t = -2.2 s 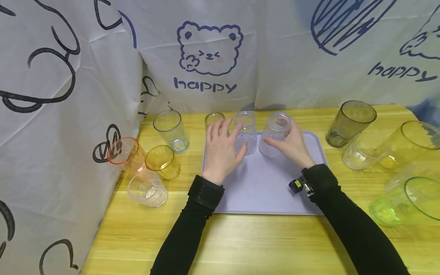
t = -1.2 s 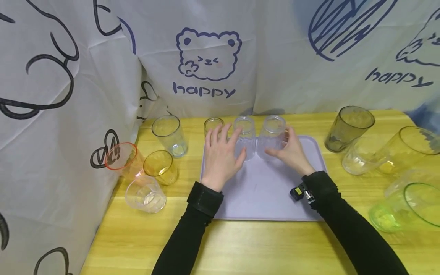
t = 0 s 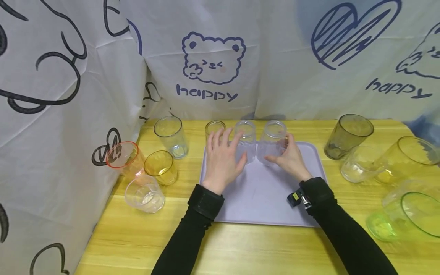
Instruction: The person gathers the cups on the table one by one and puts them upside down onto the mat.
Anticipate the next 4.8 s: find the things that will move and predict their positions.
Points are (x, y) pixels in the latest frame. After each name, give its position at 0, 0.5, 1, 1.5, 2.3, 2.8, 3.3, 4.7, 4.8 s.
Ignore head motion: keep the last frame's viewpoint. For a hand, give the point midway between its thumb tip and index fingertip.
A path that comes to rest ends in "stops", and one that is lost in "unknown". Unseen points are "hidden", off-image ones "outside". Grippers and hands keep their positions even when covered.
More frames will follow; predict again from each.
tall blue glass: (172, 137) (172, 137) (172, 137) (172, 137) (172, 137) (172, 137) (175, 138) (178, 120) (180, 121)
left hand: (241, 141) (235, 138) (205, 127) (176, 115) (170, 109) (176, 115) (175, 118) (169, 101) (169, 100)
right hand: (270, 145) (277, 138) (272, 138) (233, 152) (227, 155) (227, 157) (228, 157) (232, 156) (233, 156)

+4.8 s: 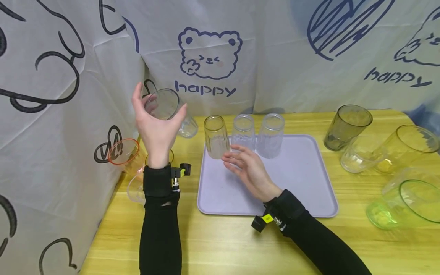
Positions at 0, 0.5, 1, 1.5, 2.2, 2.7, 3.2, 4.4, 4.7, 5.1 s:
tall blue glass: (173, 113) (204, 128) (240, 136) (255, 137) (265, 139) (272, 141) (271, 141) (289, 144) (288, 145) (292, 147)
left hand: (166, 96) (193, 104) (217, 118) (234, 124) (250, 139) (258, 147) (255, 145) (274, 155) (272, 155) (258, 145)
right hand: (232, 150) (242, 147) (259, 138) (269, 135) (278, 132) (282, 134) (284, 132) (288, 129) (288, 130) (288, 133)

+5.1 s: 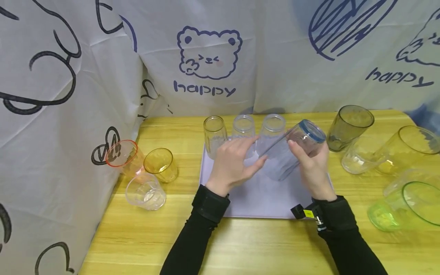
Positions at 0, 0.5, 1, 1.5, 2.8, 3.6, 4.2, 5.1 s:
tall blue glass: (294, 150) (303, 145) (304, 142) (300, 138) stops
left hand: (258, 146) (240, 128) (239, 127) (238, 127) (239, 129) (238, 128) (207, 132) (149, 166)
right hand: (289, 135) (297, 130) (297, 129) (293, 127) (297, 136) (298, 135) (298, 128) (229, 160)

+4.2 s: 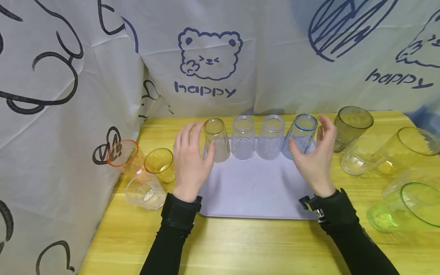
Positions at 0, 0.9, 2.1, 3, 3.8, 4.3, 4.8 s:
tall pink glass: (128, 160) (128, 160) (128, 160) (128, 160) (130, 161) (130, 160) (121, 149)
short amber glass: (160, 165) (160, 165) (171, 160) (185, 156) stops
short clear glass: (146, 191) (148, 190) hidden (161, 178) stops
left hand: (207, 132) (150, 166) (177, 167) (136, 157) (131, 152) (134, 151) (126, 141)
right hand: (297, 129) (229, 160) (222, 166) (214, 167) (205, 167) (206, 166) (215, 164)

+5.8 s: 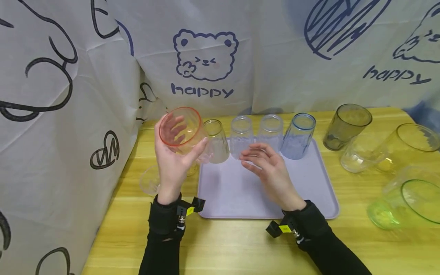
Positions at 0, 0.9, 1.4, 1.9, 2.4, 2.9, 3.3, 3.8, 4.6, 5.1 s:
tall pink glass: (188, 136) (236, 147) (241, 149) (247, 146) (251, 148) (255, 153) (260, 154) (262, 149) (271, 151) (262, 155)
left hand: (189, 128) (232, 137) (236, 139) (236, 138) (236, 142) (244, 155) (247, 157) (248, 155) (257, 158) (248, 159)
right hand: (247, 151) (251, 147) (252, 143) (259, 140) (265, 138) (269, 139) (270, 139) (280, 130) (274, 132) (264, 139)

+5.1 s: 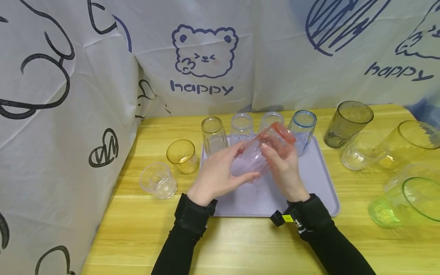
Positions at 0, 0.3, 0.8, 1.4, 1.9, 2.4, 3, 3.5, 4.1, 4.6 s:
tall pink glass: (262, 153) (250, 157) (225, 160) (213, 162) (214, 163) (214, 163) (213, 161) stops
left hand: (248, 157) (220, 156) (202, 167) (203, 180) (202, 183) (204, 181) (204, 178) (205, 176) (219, 180) (241, 170)
right hand: (264, 136) (248, 144) (220, 149) (208, 153) (214, 158) (216, 162) (216, 161) (217, 161) (232, 158) (262, 151)

